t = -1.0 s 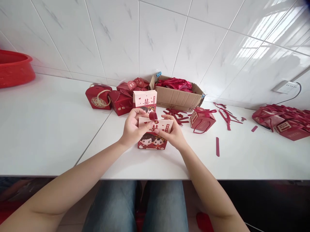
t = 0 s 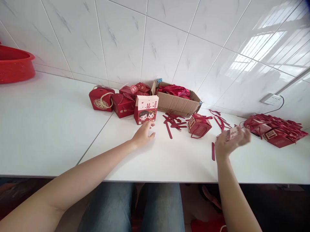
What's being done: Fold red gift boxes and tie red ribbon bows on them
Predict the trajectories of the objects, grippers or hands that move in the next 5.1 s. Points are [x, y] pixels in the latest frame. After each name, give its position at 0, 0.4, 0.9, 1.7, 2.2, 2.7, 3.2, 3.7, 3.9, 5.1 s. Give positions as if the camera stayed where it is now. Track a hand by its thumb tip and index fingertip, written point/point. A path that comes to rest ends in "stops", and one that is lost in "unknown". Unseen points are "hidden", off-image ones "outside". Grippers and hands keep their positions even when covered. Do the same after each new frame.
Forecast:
dark red ribbon strip: [169, 130] [169, 130] [169, 130] [169, 130] [169, 130] [169, 130] [169, 130] [169, 130] [169, 130] [159, 135]
left hand: [154, 133]/[154, 127] [154, 134]/[154, 128] [155, 134]/[155, 129] [155, 135]/[155, 130] [154, 135]/[155, 130] [155, 135]/[155, 130] [155, 135]/[155, 130] [155, 135]/[155, 130] [155, 135]/[155, 130] [154, 135]/[154, 136]
right hand: [224, 131]/[235, 125] [176, 121]/[174, 119] [172, 116]/[170, 115] [176, 117]/[174, 116] [174, 117]/[172, 118] [175, 118]/[175, 116] [180, 121]/[179, 122] [176, 125]/[175, 127] [173, 129]/[174, 130] [183, 120]/[181, 119]

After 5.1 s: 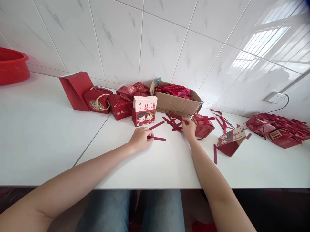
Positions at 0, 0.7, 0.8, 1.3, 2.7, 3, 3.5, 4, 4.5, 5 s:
red and pink cartoon couple gift box: [144, 111] [144, 111] [144, 111] [144, 111] [144, 111] [144, 111] [144, 111] [144, 111] [145, 111] [147, 125]
dark red ribbon strap with bow end: hidden hidden hidden [160, 127] [161, 135] [161, 135] [163, 140] [162, 144] [163, 139] [165, 129]
left hand: [153, 137]/[153, 138] [153, 137]/[153, 139] [153, 137]/[153, 139] [154, 134]/[158, 131] [157, 132]/[156, 129] [157, 132]/[156, 129] [155, 128]/[157, 129] [154, 140]/[153, 140] [139, 109]/[131, 98] [146, 113]/[138, 99]
right hand: [183, 121]/[181, 120] [181, 121]/[179, 122] [182, 118]/[181, 120] [161, 128]/[162, 133] [159, 134]/[159, 134] [159, 134]/[160, 134] [161, 131]/[165, 132] [159, 133]/[163, 134] [159, 127]/[163, 129] [167, 128]/[169, 127]

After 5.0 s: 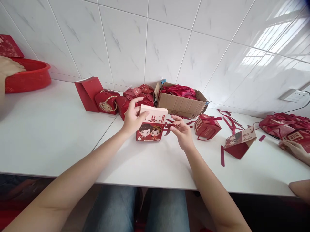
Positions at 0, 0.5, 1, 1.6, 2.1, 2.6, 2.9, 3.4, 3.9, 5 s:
red and pink cartoon couple gift box: [152, 124] [157, 135] [158, 136] [159, 139] [162, 136] [161, 135] [160, 140] [157, 145] [155, 147] [157, 138]
dark red ribbon strap with bow end: [169, 128] [163, 130] [161, 132] [162, 132] [167, 128] [156, 125] [148, 123] [147, 133] [153, 136] [152, 139]
left hand: [150, 113]/[143, 99] [155, 124]/[154, 120] [157, 125]/[152, 128] [159, 131]/[157, 130] [167, 142]/[154, 120] [157, 128]/[152, 119] [150, 128]/[144, 110] [152, 128]/[155, 127] [159, 136]/[162, 135] [158, 139]/[159, 140]
right hand: [170, 127]/[172, 127] [165, 130]/[168, 131] [163, 132]/[166, 132] [164, 131]/[167, 132] [169, 129]/[175, 131] [169, 128]/[176, 131] [164, 137]/[171, 138] [162, 142]/[169, 143] [160, 146]/[166, 144] [161, 140]/[162, 136]

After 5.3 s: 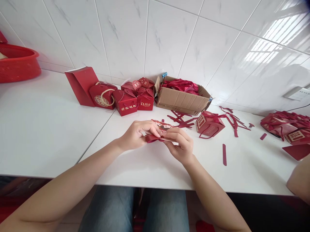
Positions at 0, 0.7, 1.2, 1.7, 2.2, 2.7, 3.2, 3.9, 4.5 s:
red and pink cartoon couple gift box: [160, 131] [160, 137] [159, 137] [160, 146] [165, 141] [168, 145] [166, 128] [167, 132] [195, 114]
dark red ribbon strap with bow end: [152, 138] [153, 141] [154, 135] [163, 125] [172, 122] [178, 132] [177, 135] [179, 119] [202, 100]
left hand: [159, 138]/[160, 140] [157, 141]/[166, 139] [159, 138]/[163, 136] [166, 127]/[165, 125] [168, 126]/[167, 117] [168, 136]/[167, 133] [163, 133]/[164, 132] [163, 133]/[160, 123] [158, 126]/[155, 115]
right hand: [164, 138]/[163, 137] [166, 141]/[166, 145] [164, 139]/[167, 138] [164, 134]/[168, 132] [169, 129]/[173, 124] [174, 138]/[175, 136] [173, 135]/[170, 133] [175, 129]/[182, 115] [194, 121]/[201, 118]

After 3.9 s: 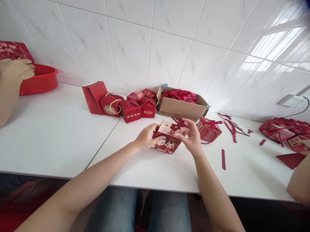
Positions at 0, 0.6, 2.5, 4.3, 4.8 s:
red and pink cartoon couple gift box: [169, 137] [194, 120] [215, 121] stops
plain red folded gift box: [95, 97] [95, 97] [95, 97] [95, 92] [76, 87]
dark red ribbon strap with bow end: [179, 125] [201, 108] [223, 111] stops
left hand: [166, 137]/[163, 129] [160, 132]/[158, 122] [158, 138]/[161, 129] [101, 92]/[78, 88] [69, 76]/[60, 76]
right hand: [175, 134]/[182, 121] [194, 127]/[200, 124] [171, 98]/[173, 98] unknown

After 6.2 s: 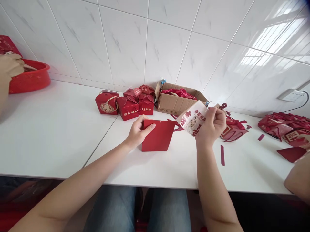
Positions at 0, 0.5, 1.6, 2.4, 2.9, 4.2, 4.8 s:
plain red folded gift box: [157, 135] [152, 139] [153, 139] [155, 140] [156, 140] [150, 135] [151, 137]
white illustrated wedding card: [194, 119] [163, 133] [159, 133] [158, 133] [158, 133] [150, 130] [151, 132]
left hand: [155, 125]/[149, 126] [152, 123]/[152, 122] [151, 126]/[150, 120] [155, 125]/[153, 120] [157, 125]/[153, 122] [151, 122]/[144, 122] [152, 124]/[145, 123]
right hand: [213, 108]/[207, 110] [166, 117]/[167, 120] [165, 119]/[166, 123] [163, 123]/[164, 123] [164, 124]/[165, 123] [183, 122]/[182, 122] [185, 122]/[184, 118]

